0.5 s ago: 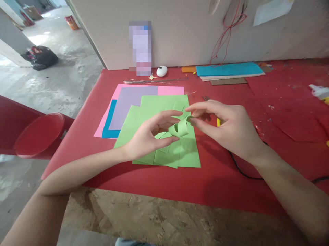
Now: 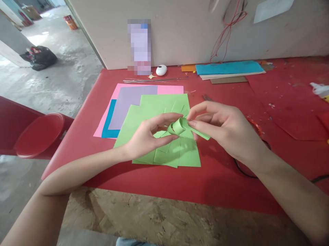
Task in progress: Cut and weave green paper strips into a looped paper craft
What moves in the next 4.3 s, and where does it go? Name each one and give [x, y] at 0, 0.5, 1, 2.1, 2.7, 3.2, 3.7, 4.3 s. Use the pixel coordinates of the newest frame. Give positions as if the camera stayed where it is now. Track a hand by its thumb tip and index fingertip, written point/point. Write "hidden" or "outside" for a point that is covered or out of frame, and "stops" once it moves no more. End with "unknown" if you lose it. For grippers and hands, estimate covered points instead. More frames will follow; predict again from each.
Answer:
curled green paper strip: [179, 126] [178, 123] [180, 126] [180, 128] [177, 121] [183, 128] [185, 126] [171, 125]
left hand: [177, 136]/[185, 118] [176, 135]/[175, 112] [178, 135]/[176, 132] [175, 135]/[186, 124] [168, 117]/[177, 115] [177, 137]/[189, 120] [180, 137]/[191, 119] [180, 146]/[174, 97]
right hand: [187, 123]/[188, 121] [190, 130]/[184, 127] [183, 121]/[192, 125] [184, 117]/[185, 118] [188, 121]/[183, 116] [189, 117]/[189, 125] [193, 115]/[189, 119] [180, 136]/[179, 135]

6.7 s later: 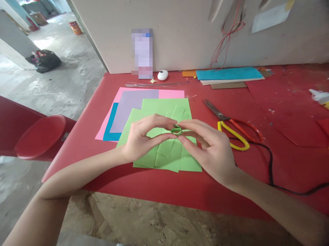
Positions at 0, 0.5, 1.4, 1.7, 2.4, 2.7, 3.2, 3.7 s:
curled green paper strip: [176, 130] [178, 130] [177, 137] [177, 135] [178, 132] [178, 134] [177, 131] [180, 134]
left hand: [175, 137]/[180, 128] [178, 135]/[178, 135] [181, 135]/[185, 127] [180, 136]/[184, 122] [179, 137]/[182, 126] [180, 136]/[182, 128] [179, 135]/[181, 126] [182, 137]/[184, 130]
right hand: [180, 135]/[173, 130] [185, 134]/[177, 135] [184, 131]/[180, 133] [178, 136]/[176, 131] [182, 133]/[179, 129] [184, 131]/[181, 133] [183, 132]/[179, 133] [185, 132]/[180, 136]

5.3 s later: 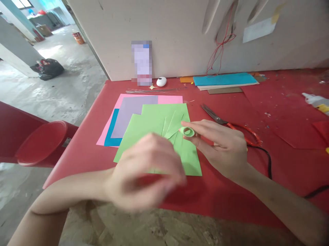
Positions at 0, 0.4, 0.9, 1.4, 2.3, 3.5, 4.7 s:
curled green paper strip: [188, 132] [172, 143] [174, 139] [181, 164] [265, 215] [208, 104] [204, 92]
right hand: [186, 134]/[179, 130] [180, 145]/[173, 136] [181, 140]/[176, 135] [180, 139]/[176, 147] [193, 116]/[190, 122] [210, 122]/[217, 117] [207, 116]/[207, 116]

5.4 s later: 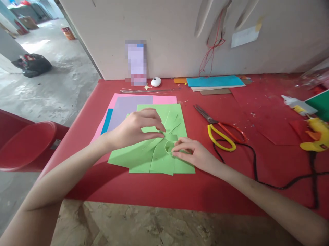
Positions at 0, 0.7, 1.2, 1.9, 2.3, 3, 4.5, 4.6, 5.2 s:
curled green paper strip: [170, 143] [176, 147] [173, 147] [170, 147] [170, 146] [171, 146] [171, 144] stops
left hand: [163, 135]/[163, 134] [167, 142]/[170, 146] [170, 152]/[170, 141] [170, 155]/[177, 147] [171, 154]/[176, 143] [167, 153]/[171, 144] [163, 145]/[169, 139] [162, 144]/[169, 140] [168, 150]/[167, 140]

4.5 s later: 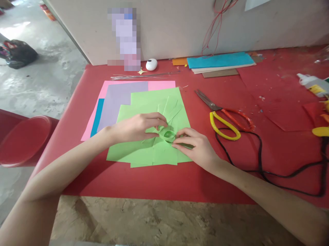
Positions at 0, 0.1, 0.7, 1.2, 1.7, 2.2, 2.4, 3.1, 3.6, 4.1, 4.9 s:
curled green paper strip: [168, 135] [168, 135] [170, 134] [169, 135] [170, 136] [170, 132] [174, 133] [178, 153] [171, 136] [173, 140] [172, 143]
left hand: [159, 137]/[166, 130] [158, 135]/[167, 131] [165, 142]/[164, 131] [166, 145]/[166, 128] [166, 145]/[167, 126] [162, 151]/[176, 113] [166, 149]/[180, 114] [169, 157]/[193, 139] [172, 145]/[176, 127] [171, 145]/[172, 131] [170, 136]/[172, 137]
right hand: [174, 143]/[173, 145] [174, 142]/[173, 145] [174, 142]/[173, 145] [173, 143]/[172, 144] [173, 144]/[172, 145] [176, 141]/[177, 144] [186, 138]/[184, 143] [183, 140]/[174, 141] [180, 143]/[177, 133] [176, 142]/[173, 136] [172, 146]/[171, 138]

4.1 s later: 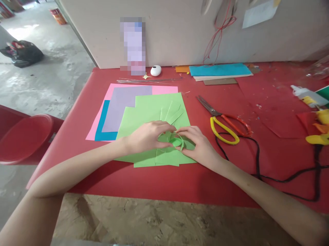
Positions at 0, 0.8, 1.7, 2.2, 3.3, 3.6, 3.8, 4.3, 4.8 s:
left hand: [174, 147]/[175, 133] [173, 138]/[175, 139] [173, 139]/[176, 138] [173, 139]/[176, 140] [176, 137]/[180, 139] [176, 135]/[185, 141] [176, 134]/[185, 142] [175, 130]/[180, 132] [168, 129]/[173, 128]
right hand: [178, 145]/[175, 139] [174, 148]/[174, 140] [172, 150]/[173, 141] [177, 142]/[176, 139] [174, 148]/[176, 134] [174, 147]/[175, 139] [174, 147]/[176, 141] [176, 145]/[176, 131] [177, 149]/[182, 125]

